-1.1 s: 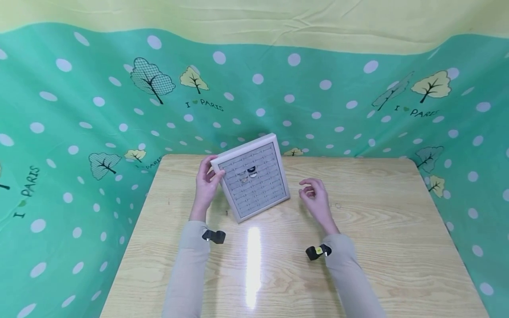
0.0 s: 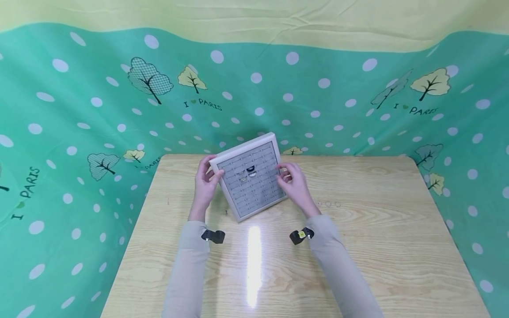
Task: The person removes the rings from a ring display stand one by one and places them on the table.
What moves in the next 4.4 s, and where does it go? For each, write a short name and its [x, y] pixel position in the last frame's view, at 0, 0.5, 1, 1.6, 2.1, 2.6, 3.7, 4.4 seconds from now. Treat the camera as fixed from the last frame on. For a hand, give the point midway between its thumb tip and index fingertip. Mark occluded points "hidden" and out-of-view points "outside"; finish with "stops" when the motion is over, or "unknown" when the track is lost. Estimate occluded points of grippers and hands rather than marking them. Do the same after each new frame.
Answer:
black ring: [251, 168] [251, 168] [251, 168] [250, 170] [250, 171] [252, 171] [269, 189] [282, 192]
right hand: [274, 173] [260, 171] [250, 172] [248, 172] [248, 173] [250, 176] [266, 194] [280, 196]

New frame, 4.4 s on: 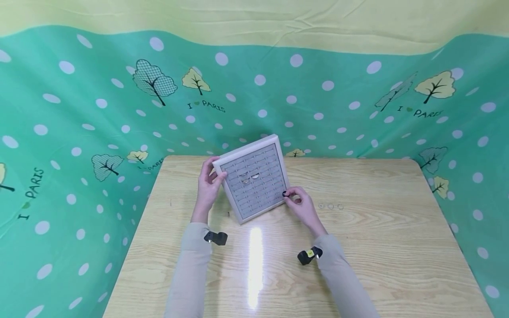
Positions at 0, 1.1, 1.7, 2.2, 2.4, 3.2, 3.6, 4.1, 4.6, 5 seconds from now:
black ring: [285, 193] [308, 202] [318, 204] [322, 211] stops
right hand: [283, 198] [307, 205] [316, 208] [320, 216] [321, 218] [321, 219] [322, 219] [323, 214] [306, 205] [291, 202]

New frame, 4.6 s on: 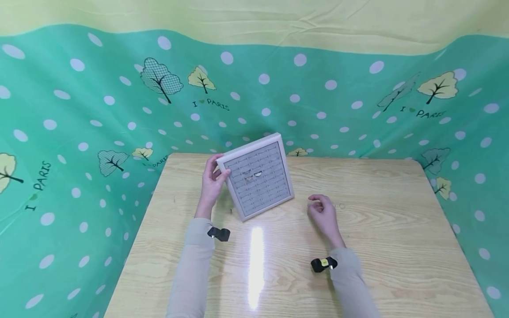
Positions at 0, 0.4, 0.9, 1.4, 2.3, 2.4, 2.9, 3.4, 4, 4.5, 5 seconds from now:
shiny silver band ring: [258, 174] [258, 174] [258, 174] [258, 174] [258, 174] [258, 174] [257, 175] [258, 176] [256, 179] [261, 180] [268, 185]
right hand: [308, 204] [293, 200] [286, 193] [275, 187] [261, 177] [259, 176] [256, 176] [253, 177] [254, 179] [258, 182] [265, 186]

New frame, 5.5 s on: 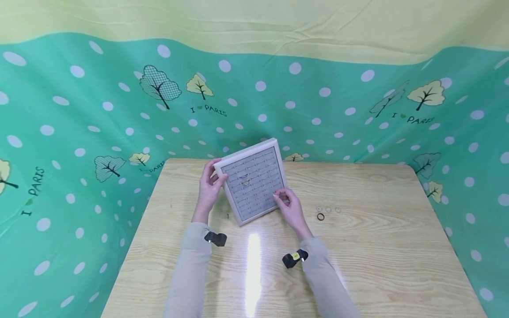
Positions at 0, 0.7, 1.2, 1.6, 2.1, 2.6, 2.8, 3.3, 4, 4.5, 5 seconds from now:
shiny silver band ring: [276, 196] [292, 200] [304, 204] [315, 208] [326, 212] [330, 215] stops
right hand: [273, 197] [290, 200] [301, 204] [313, 207] [325, 211] [330, 217] [329, 219] [328, 221] [332, 219] [329, 214] [306, 201]

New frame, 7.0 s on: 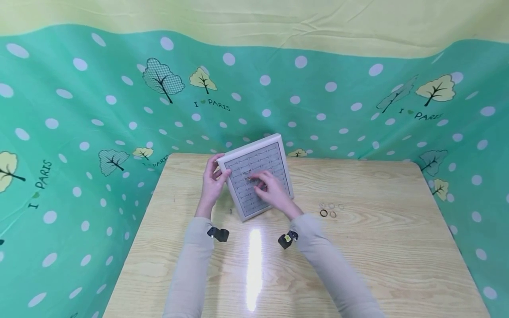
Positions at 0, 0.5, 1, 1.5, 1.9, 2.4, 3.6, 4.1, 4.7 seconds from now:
thin gold ring: [249, 179] [249, 179] [250, 181] [252, 183] [257, 186] [265, 189] [290, 192] [301, 192] [315, 193]
right hand: [248, 183] [246, 182] [248, 184] [249, 185] [254, 188] [263, 192] [289, 195] [300, 196] [313, 197]

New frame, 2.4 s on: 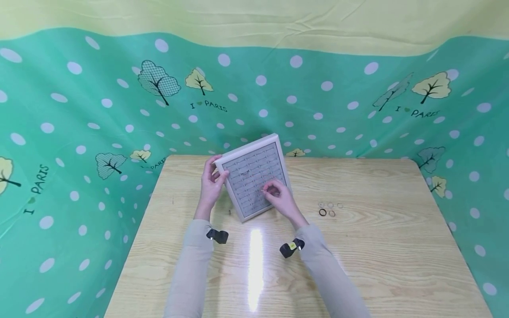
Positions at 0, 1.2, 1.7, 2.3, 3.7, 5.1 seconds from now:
thin gold ring: [263, 190] [288, 192] [299, 192] [313, 193] [337, 210] [340, 214]
right hand: [261, 193] [287, 195] [298, 196] [312, 196] [338, 213] [340, 217]

